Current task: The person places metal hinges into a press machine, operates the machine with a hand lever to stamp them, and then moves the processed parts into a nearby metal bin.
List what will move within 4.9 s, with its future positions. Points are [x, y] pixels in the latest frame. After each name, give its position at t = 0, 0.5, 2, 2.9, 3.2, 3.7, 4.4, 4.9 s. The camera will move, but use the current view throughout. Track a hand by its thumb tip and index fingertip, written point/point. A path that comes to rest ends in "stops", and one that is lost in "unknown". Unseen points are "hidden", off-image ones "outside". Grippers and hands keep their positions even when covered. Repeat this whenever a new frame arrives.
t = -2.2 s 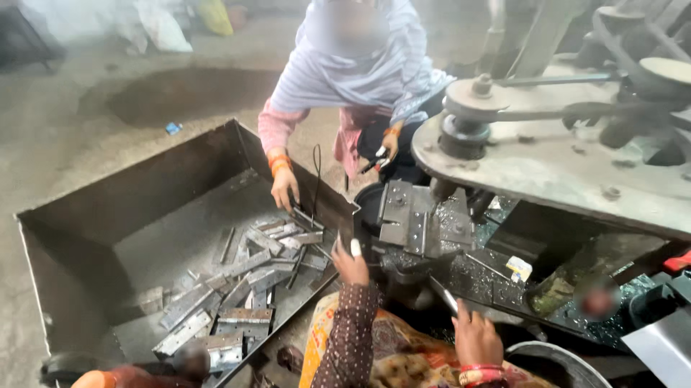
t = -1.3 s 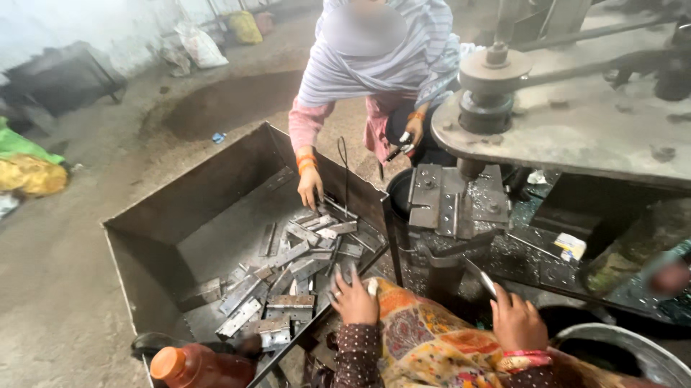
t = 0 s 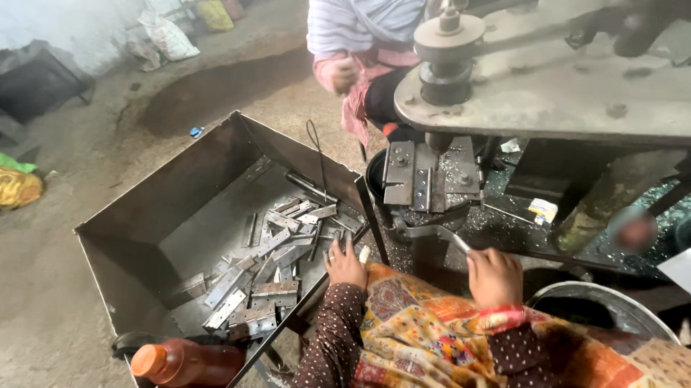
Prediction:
bent metal press lever: [458, 241] [454, 227] [462, 239] [458, 232] [448, 235] [469, 222] [470, 225] [460, 230]
steel hinge: [430, 189] [430, 189] [432, 160] [426, 137] [447, 265] [271, 273] hidden hidden
tarnished steel hinge: hidden hidden hidden hidden hidden hidden [276, 268] [419, 189]
left hand: [362, 261]/[347, 235] [410, 218]/[397, 193] [431, 186]/[428, 178] [433, 166]/[427, 149] [450, 270]/[450, 252] [295, 288]/[288, 273] [283, 277]/[274, 265] [418, 218]/[418, 208]
right hand: [469, 260]/[472, 255] [462, 236]/[475, 241] [467, 252]/[484, 268] [464, 245]/[479, 256] [458, 248]/[475, 257] [486, 224]/[496, 224] [478, 226]/[493, 227] [467, 233]/[482, 237]

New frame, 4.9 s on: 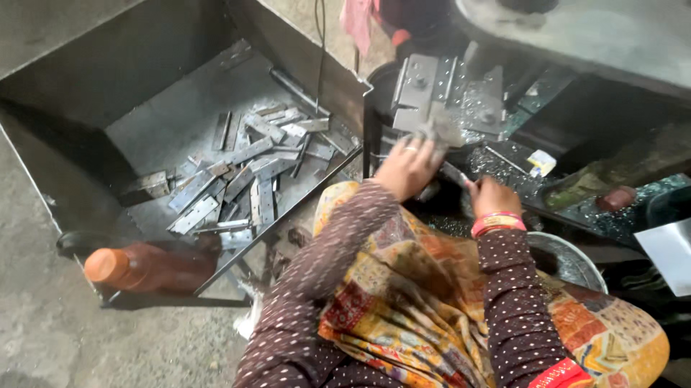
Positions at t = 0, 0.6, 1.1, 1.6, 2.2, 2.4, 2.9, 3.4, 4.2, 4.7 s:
bent metal press lever: [460, 179] [455, 176] [451, 187] [448, 202] [451, 198] [452, 184] [452, 190] [451, 202] [456, 187] [458, 187]
tarnished steel hinge: [437, 126] [444, 115] [443, 110] [441, 115] [445, 98] [443, 93] [449, 78] [449, 77] [422, 126] [426, 110]
left hand: [429, 158]/[430, 147] [437, 139]/[436, 127] [437, 136]/[435, 125] [434, 141]/[432, 128] [439, 122]/[435, 109] [438, 122]/[435, 108] [446, 117]/[442, 113] [443, 107]/[441, 101] [441, 141]/[441, 131] [423, 129]/[421, 113]
right hand: [467, 183]/[479, 189] [462, 184]/[476, 194] [452, 205]/[469, 213] [447, 216]/[461, 226] [451, 214]/[463, 224] [452, 201]/[468, 212] [453, 207]/[463, 215] [452, 216]/[465, 229] [479, 178]/[488, 182] [475, 177]/[481, 186]

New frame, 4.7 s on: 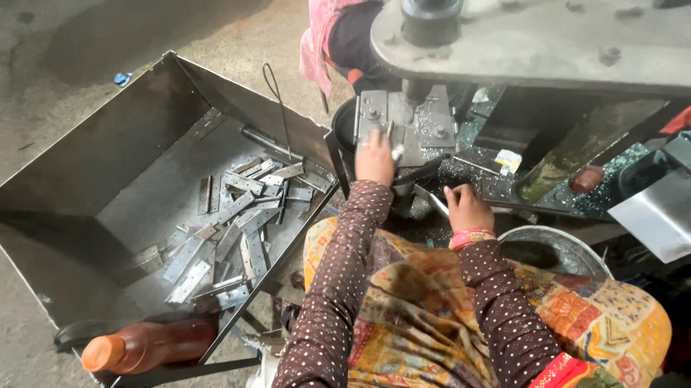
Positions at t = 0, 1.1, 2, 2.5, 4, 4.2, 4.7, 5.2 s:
bent metal press lever: [434, 200] [432, 196] [435, 208] [437, 214] [445, 200] [453, 196] [439, 202] [439, 206]
tarnished steel hinge: [389, 136] [403, 127] [409, 117] [409, 109] [242, 244] hidden hidden hidden
steel hinge: [253, 257] [253, 257] [253, 257] [253, 257] hidden hidden [236, 236] [274, 195]
left hand: [390, 154]/[385, 140] [405, 154]/[401, 146] [410, 147]/[408, 138] [409, 145]/[408, 137] [252, 256]/[240, 249] [253, 246]/[249, 241] [237, 238]/[230, 236] [274, 200]/[266, 185]
right hand: [447, 189]/[456, 195] [434, 216]/[452, 220] [438, 227]/[455, 231] [438, 230]/[454, 240] [449, 214]/[475, 219] [452, 212]/[477, 219] [442, 219]/[464, 223] [440, 224]/[462, 224]

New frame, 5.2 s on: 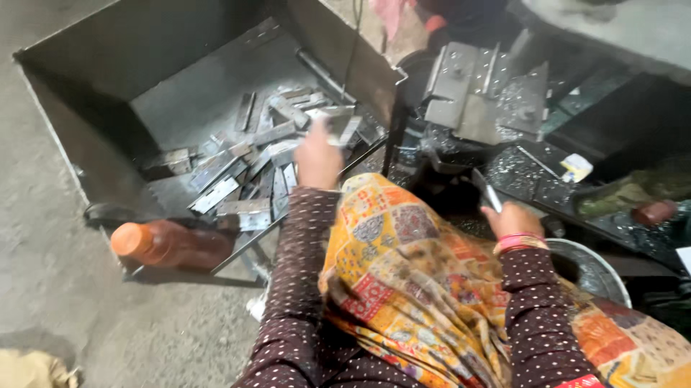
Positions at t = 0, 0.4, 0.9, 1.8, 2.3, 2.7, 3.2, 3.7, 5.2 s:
bent metal press lever: [488, 192] [484, 194] [484, 194] [479, 209] [478, 205] [486, 184] [480, 192] [474, 205] [518, 169]
steel hinge: [335, 131] [476, 112] [481, 114] [483, 113] [483, 94] [486, 92] [488, 82] [488, 70] [445, 109]
left hand: [328, 137]/[324, 119] [474, 141]/[462, 122] [480, 139]/[473, 124] [472, 139]/[471, 130] [481, 124]/[471, 114] [478, 124]/[474, 112] [479, 117]/[477, 104] [480, 103]/[476, 96] [414, 140]/[415, 120]
right hand: [483, 209]/[505, 216] [482, 211]/[500, 220] [482, 212]/[500, 220] [475, 226]/[488, 235] [478, 219]/[491, 228] [484, 206]/[501, 213] [478, 214]/[496, 220] [474, 225]/[487, 234] [494, 177]/[508, 184]

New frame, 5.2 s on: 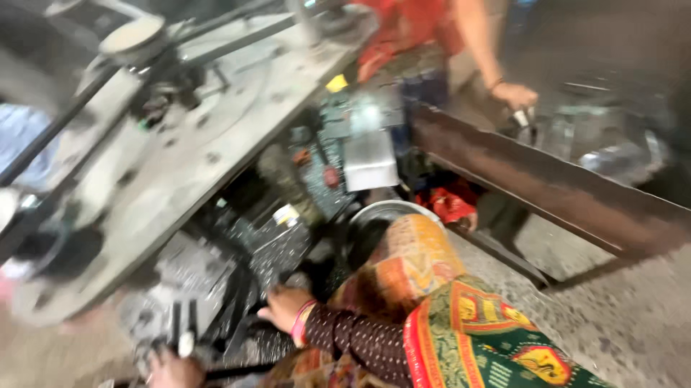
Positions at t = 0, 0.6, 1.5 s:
bent metal press lever: [262, 287] [264, 349] [262, 329]
left hand: [195, 367]/[175, 358] [201, 347]/[184, 342] [196, 337]/[185, 333]
right hand: [259, 313]/[274, 296] [264, 340]/[279, 330] [268, 331]/[293, 322]

